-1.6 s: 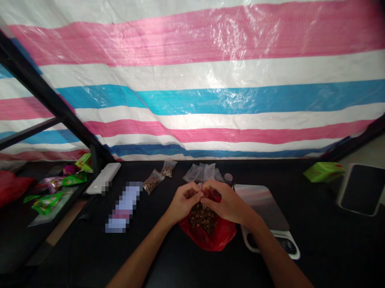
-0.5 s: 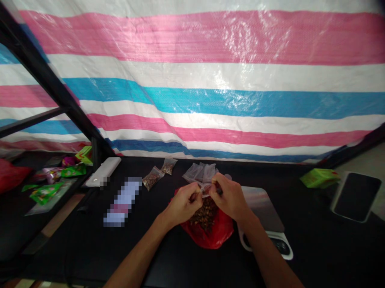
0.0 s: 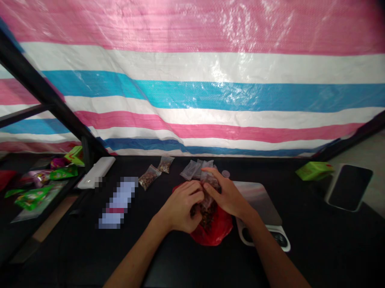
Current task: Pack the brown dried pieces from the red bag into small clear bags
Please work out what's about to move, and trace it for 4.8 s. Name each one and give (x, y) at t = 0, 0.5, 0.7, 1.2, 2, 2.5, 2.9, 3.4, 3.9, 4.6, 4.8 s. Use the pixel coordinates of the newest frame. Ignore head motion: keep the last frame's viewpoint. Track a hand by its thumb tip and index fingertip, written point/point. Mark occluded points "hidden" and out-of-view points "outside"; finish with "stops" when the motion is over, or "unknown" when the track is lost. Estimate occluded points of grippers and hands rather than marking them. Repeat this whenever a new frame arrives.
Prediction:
small clear zip bag: (209, 190) (207, 191) (207, 191) (203, 195) (201, 175) (200, 176) (195, 174) stops
small clear zip bag: (149, 177) (149, 177) (149, 177) (149, 177) (149, 177) (155, 172) (157, 170) (199, 183) (197, 181) (195, 187) (196, 188)
left hand: (197, 210)/(200, 207) (207, 206)/(203, 187) (206, 206)/(203, 186) (206, 209)/(202, 187) (181, 194)/(180, 183) (162, 172)/(153, 163) (161, 171)/(156, 160) (198, 192)/(201, 178) (196, 189)/(196, 187) (196, 187)/(195, 191) (196, 187)/(196, 192)
right hand: (205, 184)/(202, 169) (205, 190)/(202, 170) (205, 194)/(204, 169) (206, 198)/(204, 169) (208, 181)/(203, 175) (209, 179)/(204, 183) (213, 174)/(208, 175) (200, 187)/(198, 188) (201, 184)/(199, 185) (198, 188)/(195, 189) (197, 190)/(196, 191)

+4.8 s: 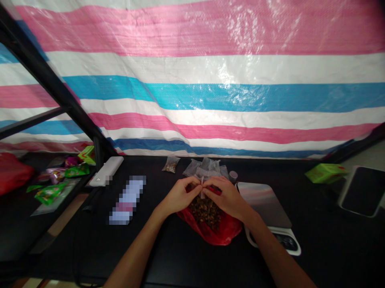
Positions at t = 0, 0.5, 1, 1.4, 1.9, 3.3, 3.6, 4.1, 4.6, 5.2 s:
small clear zip bag: (203, 187) (203, 188) (204, 187) (206, 188) (216, 190) (210, 184) (224, 172) (227, 170) (228, 161) (228, 161)
small clear zip bag: (171, 165) (171, 165) (171, 165) (171, 165) (171, 165) (171, 165) (172, 164) (169, 169) (207, 182) (202, 185)
left hand: (203, 186)/(203, 192) (204, 188)/(202, 194) (205, 191)/(199, 196) (199, 190)/(197, 195) (209, 204)/(205, 197) (208, 198)/(210, 180) (180, 169)/(179, 158) (172, 171)/(171, 171) (199, 188)/(205, 183) (207, 192)/(199, 195)
right hand: (204, 189)/(203, 191) (206, 191)/(205, 194) (208, 193)/(208, 196) (215, 180)/(214, 186) (212, 182)/(208, 172) (215, 182)/(214, 174) (228, 169)/(228, 167) (232, 169)/(232, 167) (212, 178)/(210, 178) (204, 186)/(204, 191)

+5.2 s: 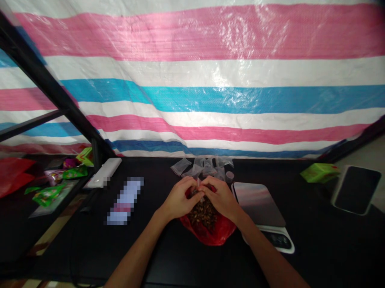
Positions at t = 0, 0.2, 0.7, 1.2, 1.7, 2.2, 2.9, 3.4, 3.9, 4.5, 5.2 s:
red plastic bag of dried pieces: (206, 218) (206, 218) (206, 218) (206, 218) (206, 218) (206, 218) (206, 218) (206, 218) (206, 218) (199, 221) (191, 232)
small clear zip bag: (198, 186) (199, 186) (198, 187) (200, 191) (203, 185) (202, 185) (206, 183) (207, 184) (237, 165) (234, 170) (234, 170)
left hand: (203, 193)/(195, 195) (202, 192)/(196, 195) (196, 191)/(197, 195) (195, 192)/(190, 197) (194, 198)/(192, 204) (203, 200)/(197, 189) (204, 196)/(204, 189) (204, 198)/(204, 183) (178, 200)/(176, 195) (183, 208)/(176, 194) (163, 221)/(161, 207)
right hand: (200, 187)/(200, 192) (199, 186)/(200, 192) (199, 188)/(199, 192) (203, 191)/(206, 196) (211, 176)/(204, 170) (206, 187)/(204, 171) (212, 185)/(210, 170) (214, 184)/(213, 172) (239, 172)/(230, 162) (224, 216)/(220, 200) (223, 200)/(216, 191)

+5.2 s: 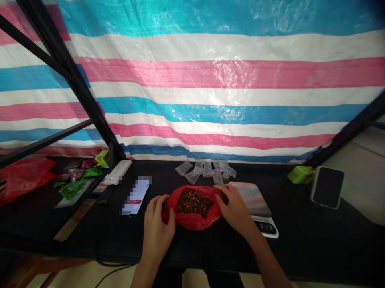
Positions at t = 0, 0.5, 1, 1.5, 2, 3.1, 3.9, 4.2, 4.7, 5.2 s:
red plastic bag of dried pieces: (194, 207) (195, 205) (196, 200) (189, 187) stops
small clear zip bag: (183, 168) (183, 168) (183, 168) (186, 166) (179, 175) (177, 205) (171, 194) (177, 178) (187, 188) (186, 187)
tiny clear plastic cup: (226, 176) (228, 177) (207, 193) (196, 198) (195, 197) (202, 198) (192, 193) (194, 182) (195, 184) (191, 184)
left hand: (171, 208)/(169, 197) (200, 224)/(208, 212) (183, 195)/(187, 192) (186, 167)/(185, 161) (172, 181)/(184, 173) (180, 200)/(180, 204) (177, 189)/(173, 189) (181, 178)/(180, 168) (191, 190)/(191, 184) (190, 189)/(191, 179)
right hand: (220, 193)/(214, 187) (228, 177)/(226, 175) (215, 194)/(208, 189) (204, 202)/(194, 197) (202, 199)/(191, 195) (203, 200)/(200, 196) (191, 196)/(188, 190) (198, 184)/(195, 178) (195, 188)/(192, 180) (195, 189)/(189, 179)

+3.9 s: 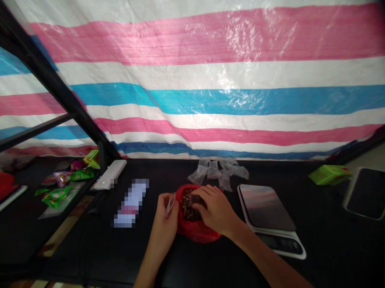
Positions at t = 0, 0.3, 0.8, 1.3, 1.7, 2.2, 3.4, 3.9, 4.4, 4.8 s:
small clear zip bag: (170, 204) (177, 184) (189, 195) (188, 194) (184, 188) (180, 189) (181, 187) (188, 193) (189, 196) (184, 193)
tiny clear plastic cup: (196, 201) (198, 189) (199, 192) (194, 192) (201, 184) (207, 194) (201, 197) (197, 191) (194, 193) (201, 192)
left hand: (177, 199)/(173, 197) (182, 185)/(180, 172) (195, 197)/(195, 190) (194, 197)/(195, 185) (190, 188)/(188, 179) (185, 192)/(186, 186) (190, 188)/(187, 182) (192, 195)/(194, 182) (196, 198)/(195, 191) (190, 193)/(189, 192)
right hand: (194, 205)/(191, 197) (203, 192)/(200, 184) (199, 198)/(196, 188) (199, 198)/(192, 187) (209, 191)/(199, 180) (214, 200)/(201, 193) (202, 200)/(196, 192) (203, 195)/(193, 186) (198, 198)/(190, 192) (208, 194)/(196, 187)

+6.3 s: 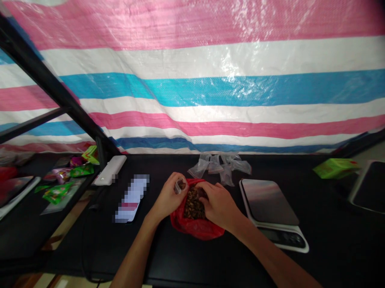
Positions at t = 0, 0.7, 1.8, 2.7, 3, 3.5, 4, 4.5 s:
small clear zip bag: (180, 186) (187, 192) (187, 195) (187, 187) (172, 179) (176, 183) (181, 186) (183, 184)
tiny clear plastic cup: (200, 193) (193, 190) (214, 182) (191, 186) (216, 182) (211, 191) (203, 193) (204, 194)
left hand: (187, 185)/(187, 186) (195, 194)/(196, 188) (193, 196)/(194, 194) (197, 190)/(192, 182) (182, 176)/(177, 173) (184, 181)/(182, 178) (189, 192)/(189, 182) (188, 189)/(189, 181)
right hand: (204, 198)/(196, 191) (201, 194)/(189, 187) (217, 184)/(207, 175) (200, 194)/(189, 188) (226, 186)/(210, 178) (217, 192)/(207, 188) (205, 197)/(200, 192) (206, 197)/(200, 191)

